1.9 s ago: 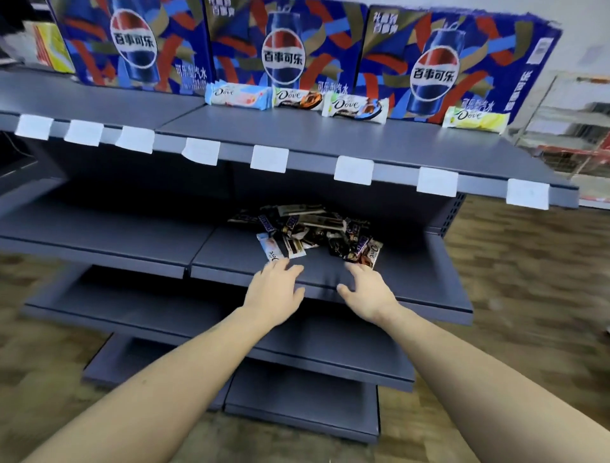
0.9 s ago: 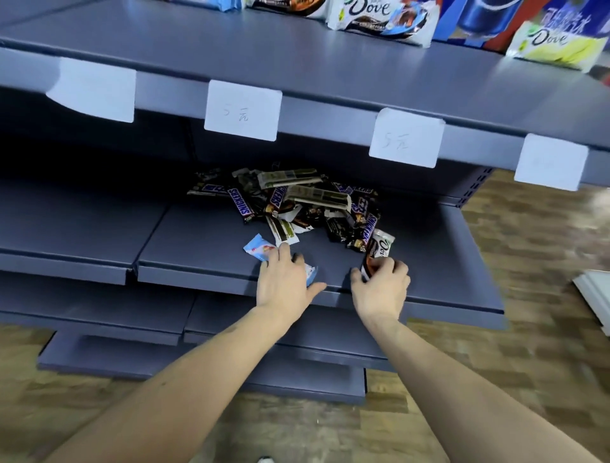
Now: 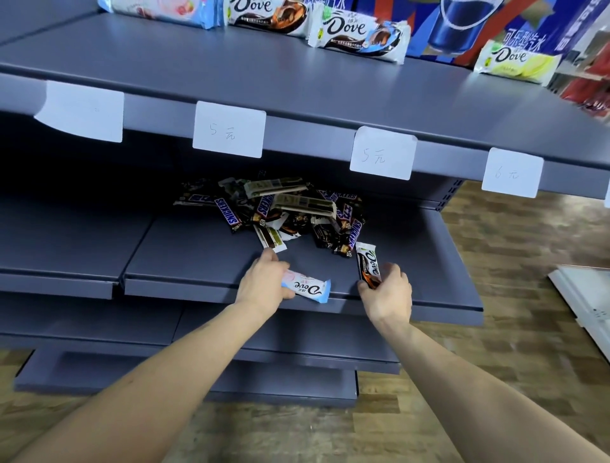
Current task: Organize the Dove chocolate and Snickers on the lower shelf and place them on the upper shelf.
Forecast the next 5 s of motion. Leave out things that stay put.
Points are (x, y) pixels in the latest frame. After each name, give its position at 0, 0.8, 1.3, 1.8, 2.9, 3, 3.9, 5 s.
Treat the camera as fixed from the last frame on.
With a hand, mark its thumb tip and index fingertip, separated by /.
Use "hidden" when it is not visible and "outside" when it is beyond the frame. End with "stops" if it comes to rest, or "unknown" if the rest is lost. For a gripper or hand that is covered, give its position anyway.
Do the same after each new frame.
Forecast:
light blue and pink Dove bar: (295, 284) (309, 276) (314, 293) (340, 368) (290, 207) (250, 160) (135, 19) (184, 12)
white and orange Dove bar: (369, 266) (364, 272) (370, 283) (399, 323) (400, 136) (368, 105) (255, 21) (267, 15)
left hand: (291, 291)/(288, 262) (310, 286)/(299, 267) (301, 299)/(307, 272) (318, 375)/(332, 334) (240, 258)/(225, 151) (198, 199)/(187, 84) (95, 13)/outside outside
right hand: (362, 280)/(386, 266) (356, 289)/(373, 278) (374, 306)/(384, 284) (428, 364)/(423, 324) (461, 194)/(469, 92) (424, 155)/(424, 56) (272, 41)/outside (292, 21)/outside

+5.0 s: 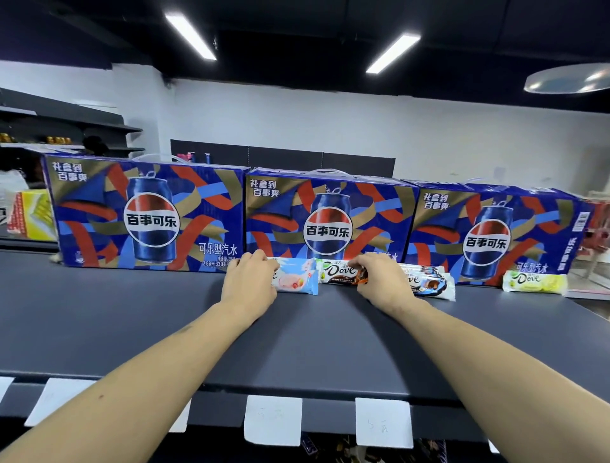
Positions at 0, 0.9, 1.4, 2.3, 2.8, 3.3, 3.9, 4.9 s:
light blue and pink Dove bar: (290, 280) (275, 278) stops
Snickers bar: (441, 459) (441, 459) (441, 459) (441, 459) (441, 459) outside outside outside
left hand: (274, 281)/(276, 261) (333, 312)/(335, 289) (449, 441)/(421, 389) outside outside outside outside outside
right hand: (367, 280)/(349, 263) (392, 306)/(389, 290) (483, 434)/(466, 384) outside outside outside outside outside

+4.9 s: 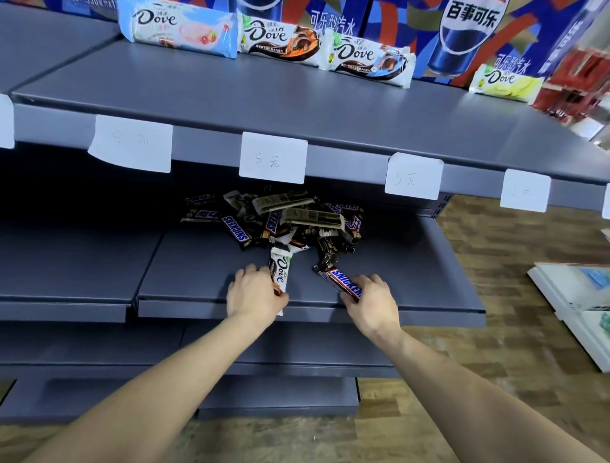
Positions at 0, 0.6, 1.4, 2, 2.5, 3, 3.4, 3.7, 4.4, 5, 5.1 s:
white and orange Dove bar: (279, 273) (318, 297) (412, 355) (478, 181) (427, 98) (414, 53) (399, 45) (394, 47) (387, 61) (304, 73) (302, 71)
Snickers bar: (343, 283) (358, 287) (475, 329) (574, 158) (501, 113) (460, 79) (442, 72) (439, 71) (443, 71) stops
left hand: (284, 290)/(268, 276) (309, 296)/(313, 276) (395, 387)/(398, 345) (458, 211)/(478, 150) (416, 111)/(416, 69) (406, 60)/(405, 29) (389, 54)/(388, 21) (384, 56)/(382, 25) (382, 71)/(378, 41) (283, 61)/(288, 34) (278, 55)/(286, 38)
right hand: (344, 290)/(351, 277) (364, 297)/(367, 282) (488, 351)/(483, 319) (596, 181)/(592, 143) (515, 120)/(511, 97) (476, 81)/(464, 68) (459, 72)/(448, 59) (452, 72)/(444, 59) (438, 56)/(430, 57) (365, 52)/(358, 66) (366, 46)/(359, 64)

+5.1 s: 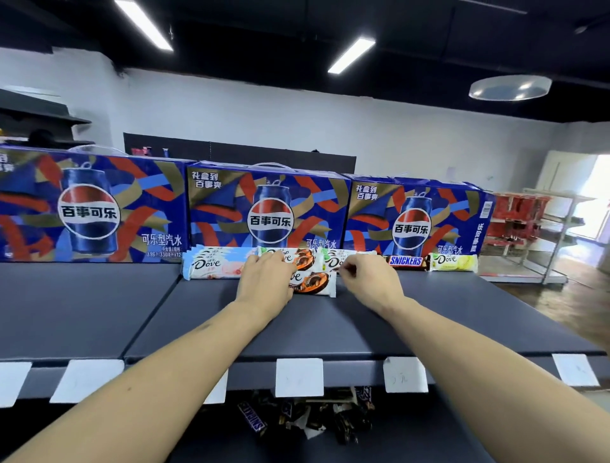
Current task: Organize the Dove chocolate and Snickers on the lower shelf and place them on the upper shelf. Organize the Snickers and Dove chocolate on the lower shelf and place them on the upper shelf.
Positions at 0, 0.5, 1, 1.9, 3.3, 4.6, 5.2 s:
white and orange Dove bar: (306, 283) (296, 262) (296, 260) (290, 263) stops
Snickers bar: hidden hidden hidden hidden (289, 407) outside outside
left hand: (290, 281)/(294, 268) (279, 261)/(282, 255) (282, 266)/(286, 253) (386, 399)/(369, 363) (302, 450)/(296, 408) outside/(328, 454) outside/(308, 433)
right hand: (348, 267)/(345, 276) (346, 250)/(343, 256) (345, 258)/(343, 263) (412, 414)/(401, 370) (331, 443)/(336, 418) (373, 456)/(361, 427) outside/(370, 446)

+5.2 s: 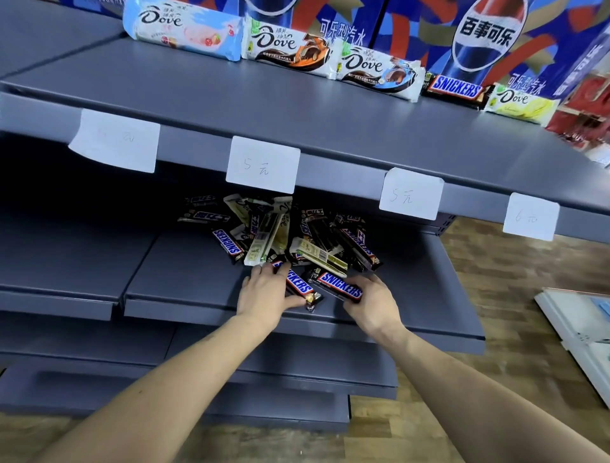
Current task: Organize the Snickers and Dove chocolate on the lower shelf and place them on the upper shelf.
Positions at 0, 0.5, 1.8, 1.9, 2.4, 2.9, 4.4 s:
Snickers bar: (296, 284) (305, 291) (463, 418) (486, 397) (537, 203) (489, 124) (468, 99)
Snickers bar: (339, 285) (348, 289) (500, 304) (524, 284) (569, 141) (515, 118) (461, 86)
left hand: (304, 293)/(286, 257) (290, 289)/(294, 270) (436, 445)/(432, 410) (461, 431)/(455, 390) (515, 222)/(515, 172) (479, 121)/(478, 91) (460, 95)/(462, 80)
right hand: (346, 301)/(344, 279) (356, 301)/(354, 282) (531, 342)/(536, 297) (562, 325)/(565, 274) (596, 171)/(609, 123) (532, 133)/(536, 105) (519, 78)/(508, 73)

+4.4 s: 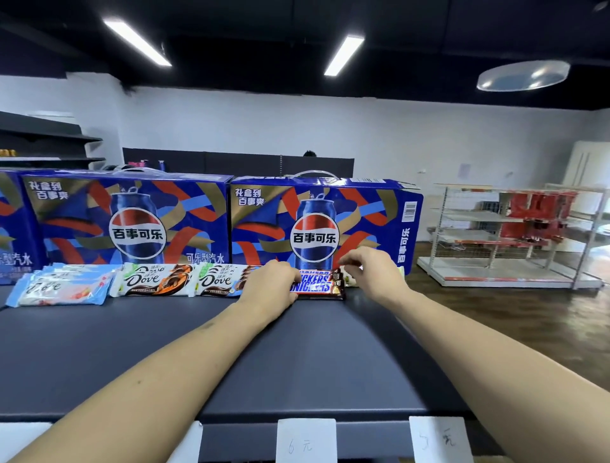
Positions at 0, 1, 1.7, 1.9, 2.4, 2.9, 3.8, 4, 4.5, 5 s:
left hand: (298, 290)/(301, 276) (282, 325)/(273, 286) outside outside outside outside outside outside outside outside
right hand: (346, 265)/(339, 262) (321, 323)/(334, 295) outside outside outside outside outside outside outside outside

